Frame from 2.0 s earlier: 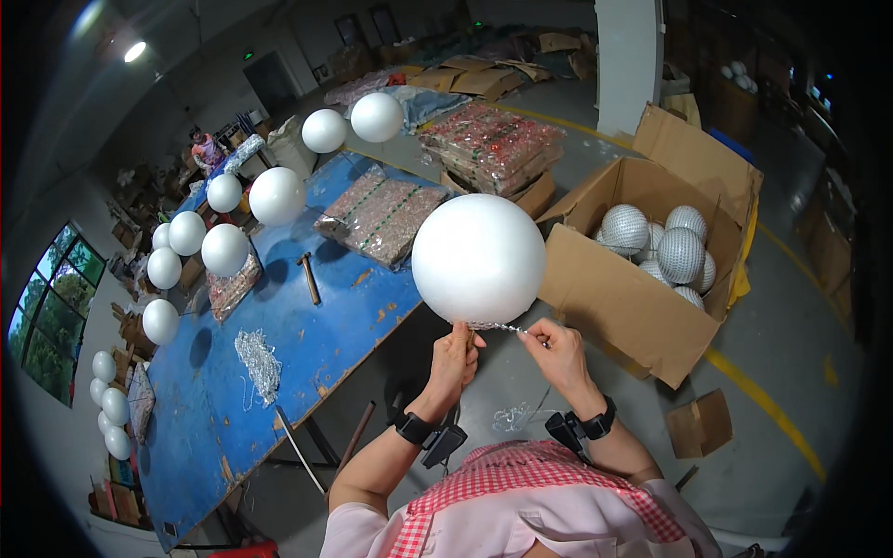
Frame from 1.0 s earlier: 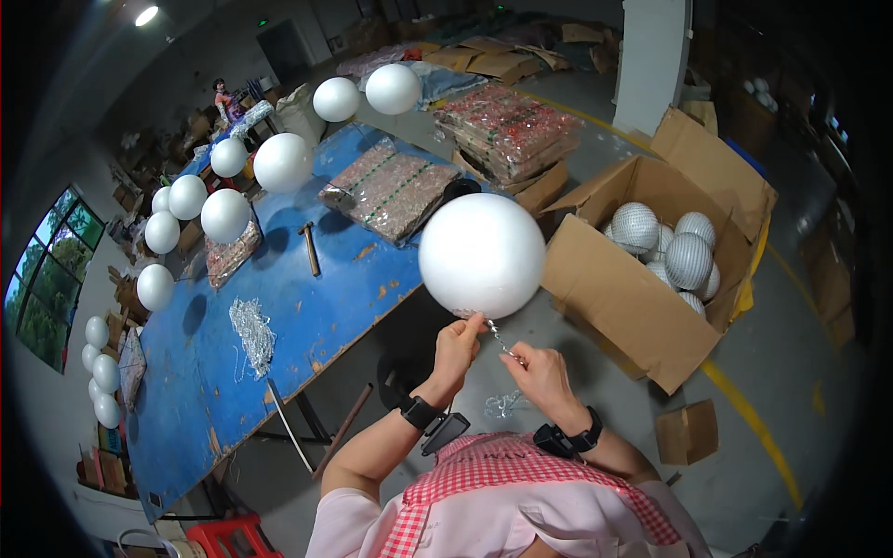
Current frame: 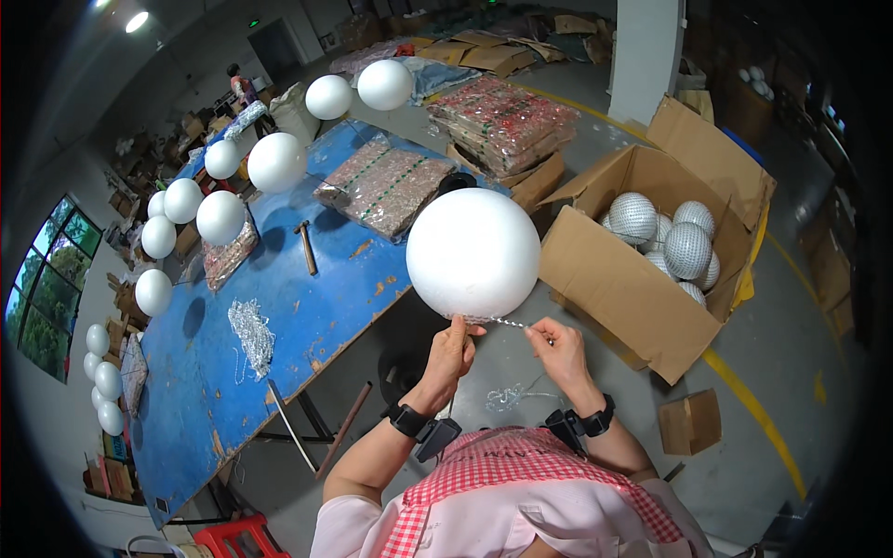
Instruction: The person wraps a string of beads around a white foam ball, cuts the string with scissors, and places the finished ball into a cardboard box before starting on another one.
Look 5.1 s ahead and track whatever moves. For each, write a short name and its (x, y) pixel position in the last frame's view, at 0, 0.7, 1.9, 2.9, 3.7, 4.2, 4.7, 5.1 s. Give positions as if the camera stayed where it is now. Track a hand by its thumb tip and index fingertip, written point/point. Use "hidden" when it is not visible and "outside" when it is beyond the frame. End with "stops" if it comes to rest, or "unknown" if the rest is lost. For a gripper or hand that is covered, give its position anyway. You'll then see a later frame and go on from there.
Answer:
large white foam ball: (473, 255) (485, 260) (484, 259) (461, 261) (475, 262) (477, 265) (485, 263) (535, 257)
silver bead string: (513, 324) (502, 326) (491, 324) (494, 338) (497, 327) (492, 331) (494, 333) (515, 333)
left hand: (459, 315)/(483, 336) (456, 315)/(474, 347) (469, 320)/(480, 347) (440, 311)/(450, 346) (435, 313)/(457, 351) (433, 317)/(458, 353) (439, 317)/(464, 354) (472, 312)/(504, 352)
right hand: (530, 331)/(534, 337) (513, 333)/(518, 340) (504, 328)/(505, 339) (515, 355)/(523, 357) (511, 335)/(517, 344) (499, 337)/(502, 350) (503, 335)/(498, 354) (532, 339)/(526, 346)

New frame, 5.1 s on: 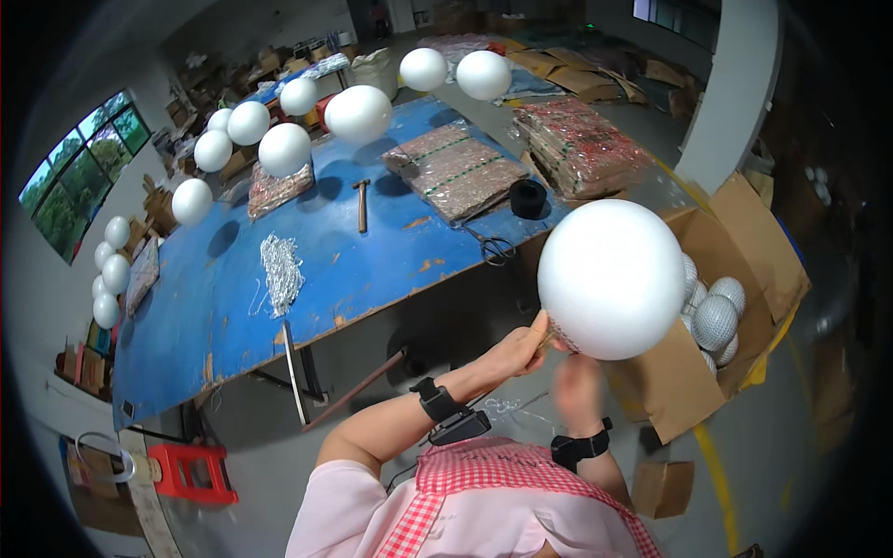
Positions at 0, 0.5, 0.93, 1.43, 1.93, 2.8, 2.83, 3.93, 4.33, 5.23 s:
large white foam ball: (611, 279) (636, 281) (660, 281) (618, 244) (611, 236) (580, 232) (576, 231) (524, 245) (510, 265) (518, 269)
silver bead string: (564, 345) (580, 350) (602, 331) (575, 308) (572, 302) (550, 304) (548, 303) (505, 314) (485, 323) (485, 331)
thin metal rod: (519, 365) (546, 345) (502, 331) (472, 318) (468, 313) (463, 314) (461, 313) (437, 315) (452, 315) hidden
left hand: (542, 311)/(554, 358) (553, 350)/(556, 335) (490, 346)/(505, 316) (473, 331)/(482, 294) (469, 329)/(479, 291) (452, 333)/(460, 300) (449, 332)/(458, 301) (439, 330)/(430, 313) (466, 317)/(458, 303) (467, 305)/(462, 299)
right hand: (577, 355)/(569, 359) (593, 353)/(585, 354) (609, 336)/(597, 349) (581, 312)/(568, 291) (579, 305)/(567, 284) (555, 302)/(547, 290) (552, 302)/(545, 291) (508, 317)/(502, 313) (486, 327)/(482, 328) (488, 355)/(480, 366)

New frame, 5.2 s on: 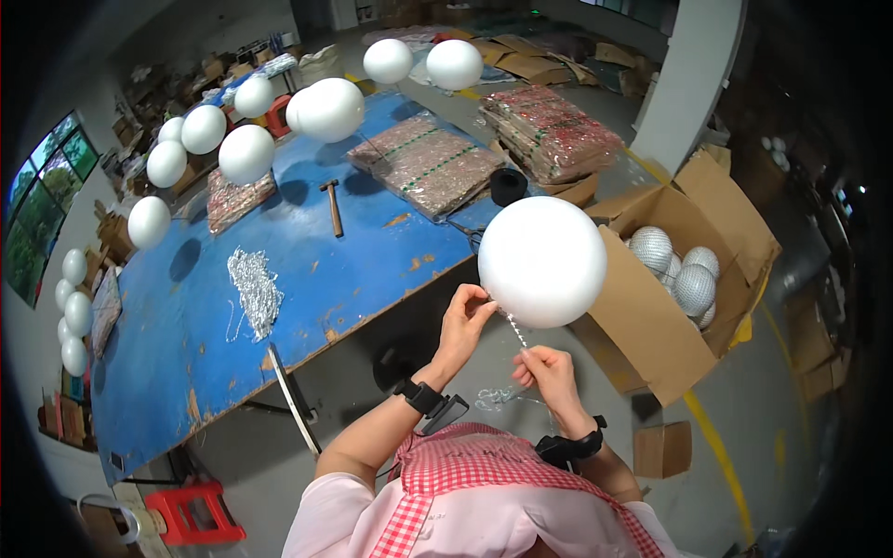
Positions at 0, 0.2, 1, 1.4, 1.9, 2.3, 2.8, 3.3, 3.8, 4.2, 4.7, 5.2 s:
left hand: (493, 305)/(486, 299) (487, 301)/(482, 296) (482, 288)/(483, 292) (485, 291)/(477, 288) (486, 290)/(478, 283) (482, 286)/(478, 283) (493, 299)/(483, 286) (486, 289)/(482, 290) (498, 300)/(489, 292) (498, 299)/(488, 291) (490, 289)/(486, 289) (499, 299)/(489, 291)
right hand: (524, 353)/(515, 365) (532, 344)/(528, 354) (541, 356)/(545, 351) (548, 366)/(552, 364) (534, 373)/(524, 387) (556, 353)/(545, 368) (545, 351)/(536, 366) (542, 339)/(534, 354) (548, 346)/(548, 352) (539, 372)/(538, 377) (546, 350)/(540, 361) (538, 361)/(533, 373)

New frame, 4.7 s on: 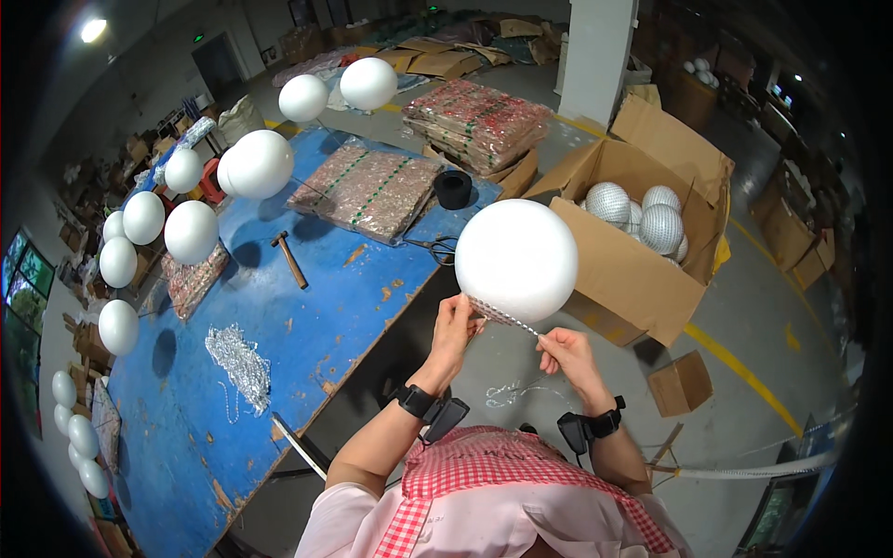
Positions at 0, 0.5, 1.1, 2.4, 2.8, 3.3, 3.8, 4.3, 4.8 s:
silver bead string: (518, 322) (518, 334) (531, 340) (516, 335) (512, 322) (517, 322) (516, 325) (521, 336) (528, 330)
left hand: (471, 298)/(466, 299) (482, 305)/(469, 299) (480, 302)/(470, 298) (504, 319)/(466, 297) (491, 309)/(457, 294) (488, 307)/(462, 293) (488, 305)/(467, 295) (499, 313)/(468, 294) (480, 300)/(470, 289)
right hand: (543, 339)/(540, 352) (540, 353)/(538, 366) (557, 347)/(557, 350) (516, 350)/(517, 348) (526, 333)/(525, 340) (535, 337)/(537, 342) (530, 336)/(531, 340) (533, 353)/(533, 356) (547, 346)/(544, 352)

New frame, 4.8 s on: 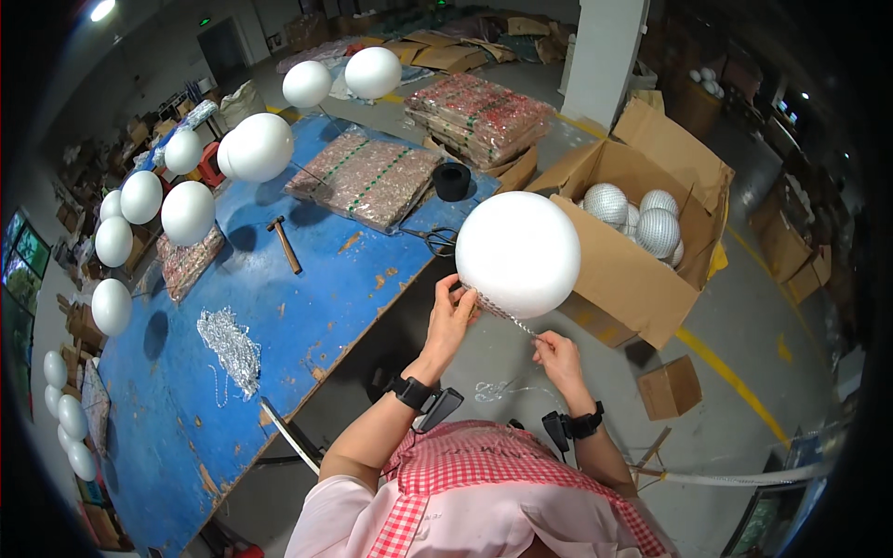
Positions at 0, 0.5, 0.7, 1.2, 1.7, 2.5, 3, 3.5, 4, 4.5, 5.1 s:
large white foam ball: (518, 255) (522, 258) (514, 254) (503, 271) (491, 296) (492, 295) (493, 306) (486, 293) stops
silver bead string: (519, 324) (529, 332) (522, 330) (513, 353) (506, 372) (498, 367) (509, 366) (509, 374) (505, 368) (508, 363) (513, 363)
left hand: (472, 291)/(462, 280) (487, 301)/(468, 280) (485, 302)/(461, 278) (467, 329)/(444, 302) (460, 350)/(434, 321) (454, 344)/(420, 319) (464, 348)/(441, 321) (448, 332)/(415, 310) (443, 331)/(425, 316) (453, 335)/(440, 317) (444, 332)/(427, 315)
right hand: (538, 341)/(535, 347) (547, 350)/(542, 358) (544, 348)/(538, 358) (533, 368)/(530, 373) (513, 384)/(511, 382) (512, 382)/(510, 383) (525, 379)/(518, 383) (527, 395)/(523, 399) (524, 382)/(522, 388) (525, 375)/(525, 378) (533, 373)/(534, 376)

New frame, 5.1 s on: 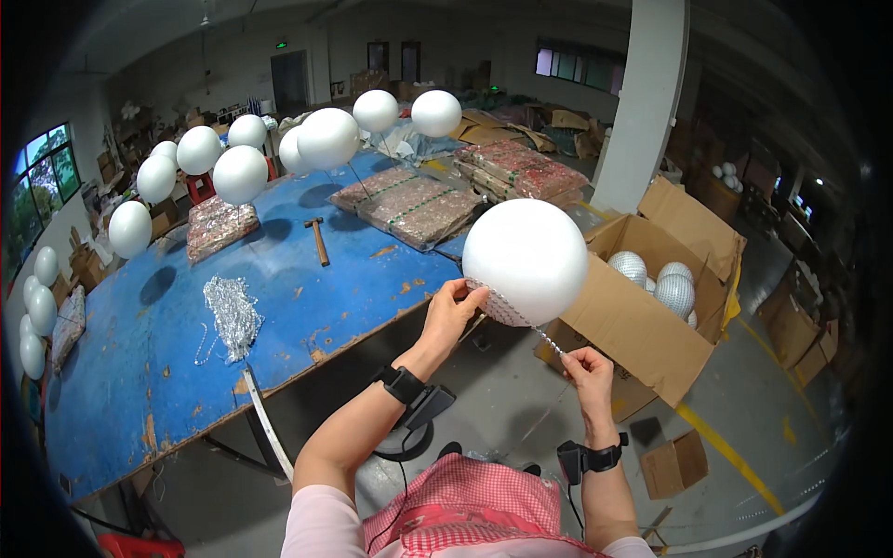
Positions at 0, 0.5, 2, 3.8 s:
silver bead string: (547, 339) (555, 341) (560, 346) (558, 366)
left hand: (484, 287)/(466, 281) (486, 286)/(464, 283) (495, 285)/(464, 279) (505, 301)/(473, 278)
right hand: (565, 357)/(565, 362) (571, 356)/(571, 360) (585, 371)/(584, 372) (576, 391)/(573, 392)

